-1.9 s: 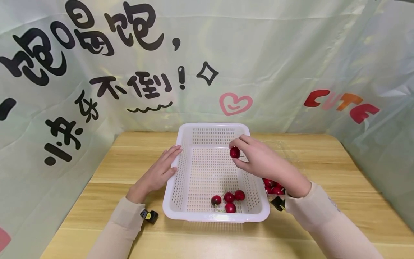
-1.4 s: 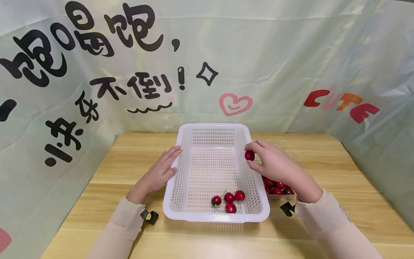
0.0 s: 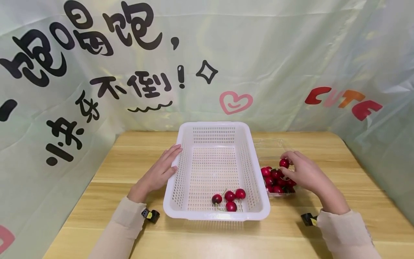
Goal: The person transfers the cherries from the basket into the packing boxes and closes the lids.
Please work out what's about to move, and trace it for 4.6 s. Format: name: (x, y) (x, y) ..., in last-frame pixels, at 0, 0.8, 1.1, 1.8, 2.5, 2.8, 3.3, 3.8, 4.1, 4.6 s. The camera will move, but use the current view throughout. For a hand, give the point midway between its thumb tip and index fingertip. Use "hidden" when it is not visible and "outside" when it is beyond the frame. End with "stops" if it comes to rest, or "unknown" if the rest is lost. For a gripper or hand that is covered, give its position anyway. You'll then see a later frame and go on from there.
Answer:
red cherry: (284, 163) (289, 171) stops
right hand: (286, 165) (291, 173) (291, 168) (272, 160) (239, 157) (222, 159) (204, 172) (208, 198) (213, 203) (216, 200)

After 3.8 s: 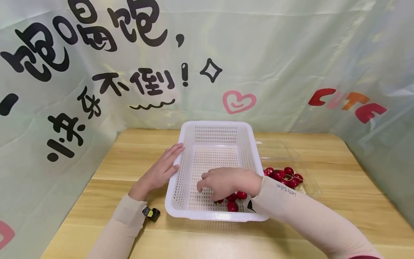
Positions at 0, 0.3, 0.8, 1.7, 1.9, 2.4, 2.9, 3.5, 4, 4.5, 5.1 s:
dark red cherry: (219, 200) (219, 200) (214, 197) (208, 185) (207, 180) (214, 172) (224, 158) (244, 152) (266, 155) (276, 160) (284, 165)
right hand: (209, 198) (215, 203) (218, 200) (210, 189) (209, 183) (215, 175) (225, 162) (245, 156) (265, 158) (276, 163) (284, 166)

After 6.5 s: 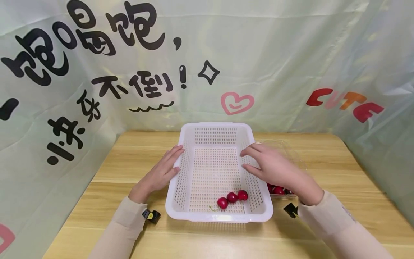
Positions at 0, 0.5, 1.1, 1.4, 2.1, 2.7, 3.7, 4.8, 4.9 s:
red cherry: (232, 197) (232, 197) (232, 197) (231, 197) (229, 194) (230, 178) (256, 163) (277, 166) (278, 167)
right hand: (246, 163) (231, 180) (228, 194) (233, 200) (234, 196) (232, 183) (256, 167) (278, 169) (279, 169)

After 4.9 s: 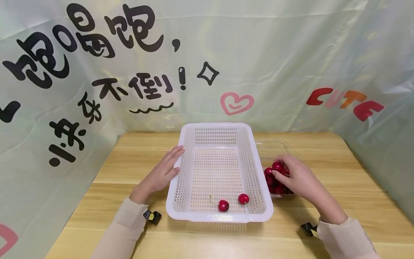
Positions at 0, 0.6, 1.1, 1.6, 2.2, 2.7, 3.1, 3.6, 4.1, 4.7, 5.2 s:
red cherry: (278, 167) (277, 174) (272, 179) (272, 179) hidden hidden hidden hidden hidden hidden hidden
right hand: (278, 169) (278, 176) (273, 182) (273, 181) (272, 167) (253, 163) (231, 166) (209, 177) (209, 194) (223, 207) (229, 201)

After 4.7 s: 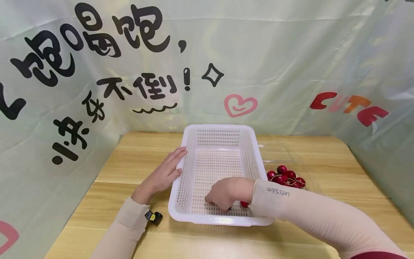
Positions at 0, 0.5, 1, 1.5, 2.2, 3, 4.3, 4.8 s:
red cherry: (228, 208) (230, 208) (224, 191) (217, 171) (238, 162) (271, 162) (304, 189) (304, 194)
right hand: (225, 209) (231, 203) (215, 186) (220, 173) (240, 166) (273, 165) (305, 192) (303, 185)

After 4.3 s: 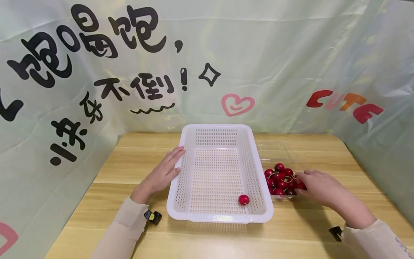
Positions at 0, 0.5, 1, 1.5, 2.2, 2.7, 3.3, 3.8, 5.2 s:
red cherry: (244, 200) (244, 200) (244, 200) (244, 200) (244, 200) (242, 202) hidden hidden (274, 165)
right hand: (302, 189) (300, 182) (274, 169) (248, 175) (239, 194) (243, 204) (241, 199) (230, 187) (273, 167)

